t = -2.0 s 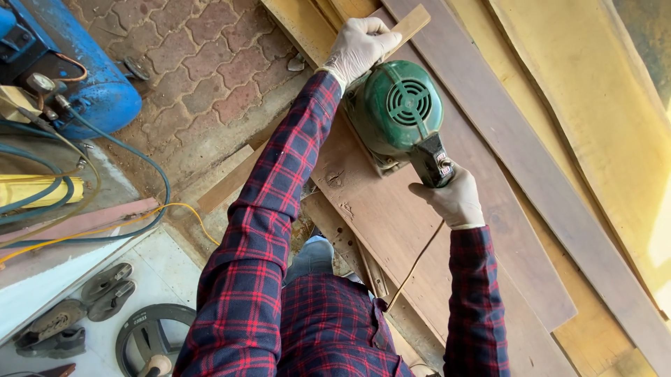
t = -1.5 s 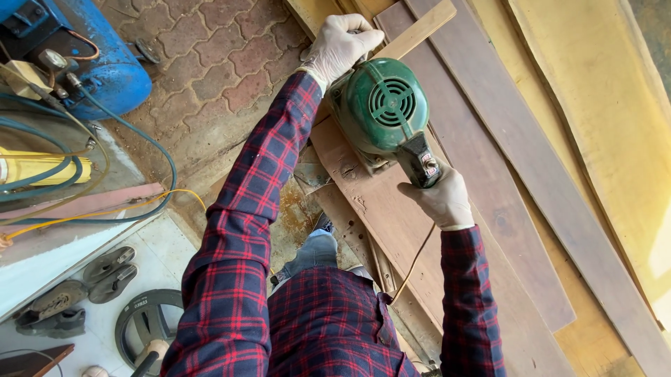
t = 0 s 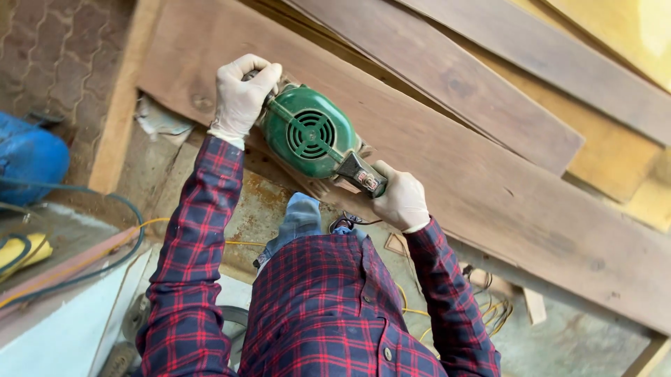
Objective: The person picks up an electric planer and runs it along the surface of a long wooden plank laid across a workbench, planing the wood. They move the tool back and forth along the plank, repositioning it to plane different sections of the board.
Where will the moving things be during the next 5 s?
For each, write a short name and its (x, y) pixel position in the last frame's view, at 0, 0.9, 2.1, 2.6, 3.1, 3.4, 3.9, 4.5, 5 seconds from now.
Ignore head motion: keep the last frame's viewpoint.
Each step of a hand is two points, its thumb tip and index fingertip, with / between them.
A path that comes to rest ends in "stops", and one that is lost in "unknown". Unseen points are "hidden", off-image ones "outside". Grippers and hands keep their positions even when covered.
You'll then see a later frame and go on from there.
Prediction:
large green electric planer: (308, 133) (497, 215) (438, 188) (353, 170) (391, 190) (456, 225) (551, 273) (597, 287) (583, 298)
left hand: (278, 68)/(277, 78) (490, 170)/(482, 171) (418, 143)/(414, 148) (332, 118)/(329, 125) (376, 135)/(374, 144) (448, 180)/(444, 185) (553, 236)/(543, 238) (607, 263)/(592, 262) (587, 270)/(574, 270)
right hand: (368, 190)/(370, 173) (509, 265)/(522, 248) (471, 234)/(479, 215) (412, 218)/(408, 199) (438, 240)/(438, 223) (497, 270)/(493, 254) (576, 312)/(583, 299) (601, 320)/(617, 311) (606, 334)/(615, 324)

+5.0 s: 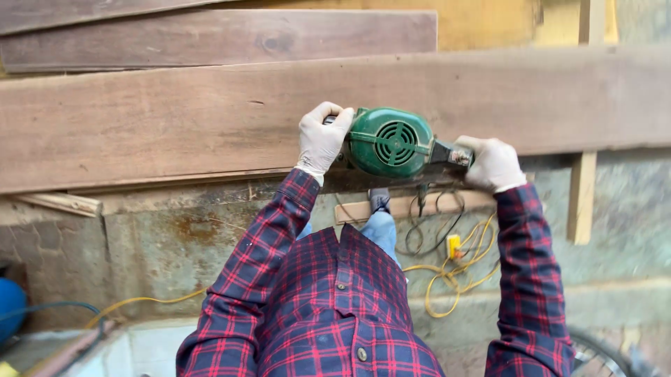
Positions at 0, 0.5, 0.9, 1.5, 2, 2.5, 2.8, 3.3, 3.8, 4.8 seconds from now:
large green electric planer: (390, 142) (413, 140) (443, 119) (433, 93) (403, 66) (373, 37) (333, 24) (273, 13) (240, 26) (335, 67)
left hand: (350, 110)/(347, 118) (366, 108)/(364, 113) (397, 91)/(391, 97) (393, 51)/(388, 63) (366, 13)/(362, 27) outside outside outside outside (282, 26)/(284, 40)
right hand: (450, 166)/(454, 151) (460, 170)/(473, 153) (486, 151)/(495, 125) (478, 137)/(489, 106) (446, 121)/(458, 99) (420, 96)/(432, 71) (384, 84)/(397, 61) (335, 69)/(344, 43) (311, 74)/(312, 47) (403, 104)/(408, 81)

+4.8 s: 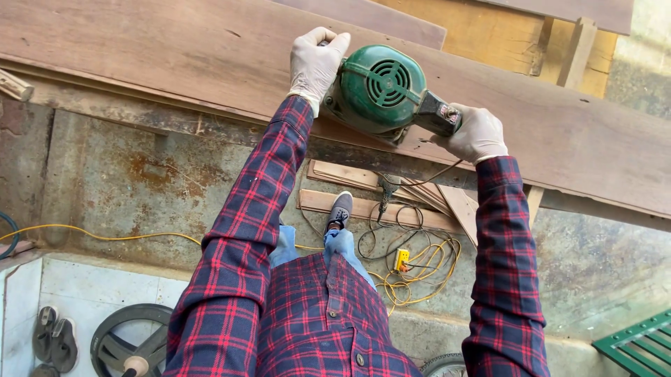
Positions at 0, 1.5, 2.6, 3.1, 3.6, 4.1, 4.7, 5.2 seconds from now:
large green electric planer: (382, 88) (525, 143) (558, 133) (517, 101) (461, 75) (414, 45) (321, 30) (242, 44)
left hand: (346, 35)/(342, 49) (512, 97)/(500, 104) (592, 71)/(570, 78) (545, 34)/(527, 42) (469, 4)/(456, 14) outside outside outside
right hand: (432, 139)/(441, 119) (548, 190)/(565, 174) (534, 202)/(545, 200) (504, 176)/(522, 173) (466, 152)/(484, 146) (437, 123)/(454, 112) (366, 103)/(381, 85) (300, 107)/(309, 86)

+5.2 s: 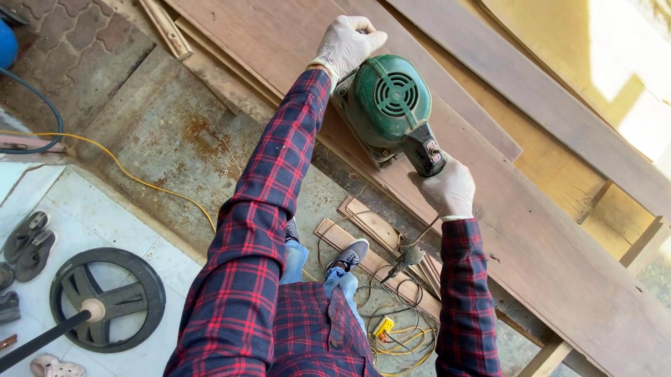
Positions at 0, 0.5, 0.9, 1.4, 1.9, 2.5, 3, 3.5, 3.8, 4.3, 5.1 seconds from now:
large green electric planer: (389, 99) (411, 121) (465, 171) (521, 243) (566, 296) (590, 306) (567, 261) (516, 193) (479, 157) (417, 110) (337, 77)
left hand: (384, 35)/(374, 45) (408, 60)/(396, 67) (468, 114)/(455, 120) (528, 200)/(514, 201) (579, 259)/(563, 258) (611, 272)/(595, 262) (587, 215)/(572, 204) (523, 138)/(513, 135) (477, 100)/(468, 99) (403, 44)/(398, 54) (314, 9)/(311, 21)
right hand: (410, 175)/(425, 159) (430, 192)/(447, 176) (479, 238)/(497, 227) (531, 299)/(550, 292) (565, 339)/(586, 339) (572, 351)/(589, 347) (551, 317)/(573, 317) (514, 257)/(537, 253) (485, 222)/(510, 215) (433, 179)/(456, 171) (366, 152)/(386, 131)

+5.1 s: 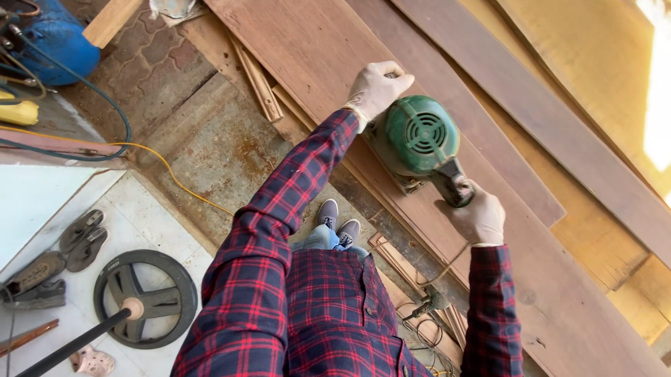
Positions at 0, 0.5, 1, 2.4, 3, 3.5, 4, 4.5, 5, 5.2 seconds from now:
large green electric planer: (418, 136) (396, 153) (387, 142) (332, 33) (392, 61) (434, 135) (482, 212) (526, 282) (538, 323) (536, 324)
left hand: (410, 81)/(403, 89) (383, 100)/(379, 105) (373, 86)/(369, 94) outside outside/(385, 8) (449, 76)/(437, 81) (503, 161)/(490, 164) (557, 239)/(542, 236) (595, 298)/(577, 290) (605, 302)/(579, 293)
right hand: (437, 204)/(455, 186) (421, 216)/(437, 198) (413, 205)/(429, 190) (363, 98)/(380, 81) (405, 133)/(424, 118) (432, 205)/(470, 185) (480, 274)/(533, 276) (510, 341)/(556, 360) (489, 367)/(501, 373) (487, 368)/(499, 371)

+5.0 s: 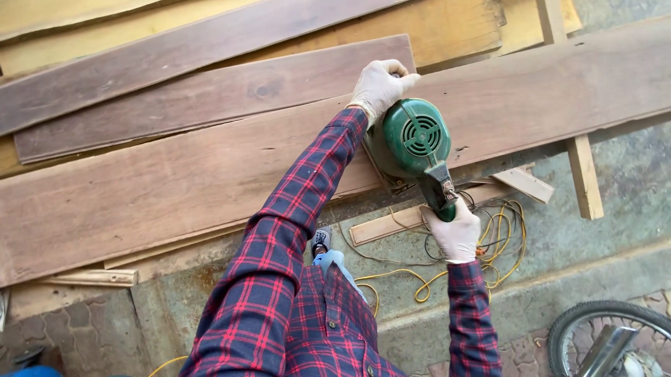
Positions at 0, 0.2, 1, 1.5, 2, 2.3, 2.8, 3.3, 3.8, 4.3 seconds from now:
large green electric planer: (413, 138) (415, 140) (411, 115) (406, 124) (447, 152) (558, 136) (607, 117) hidden hidden hidden
brown power cord: hidden hidden hidden hidden hidden hidden outside outside outside (600, 212)
left hand: (416, 75)/(406, 83) (427, 68)/(415, 81) (401, 65)/(402, 53) (403, 72)/(400, 64) (444, 103)/(439, 99) (563, 84)/(558, 80) (589, 78)/(584, 54) (469, 232)/(474, 232) (416, 249)/(412, 241) (449, 202)/(444, 204)
right hand: (423, 207)/(440, 198) (423, 209)/(439, 197) (418, 189)/(436, 182) (415, 201)/(428, 195) (471, 227)/(478, 215) (566, 208)/(579, 197) (603, 184)/(623, 170) (551, 234)/(561, 231) (514, 213)/(545, 205) (470, 210)/(474, 194)

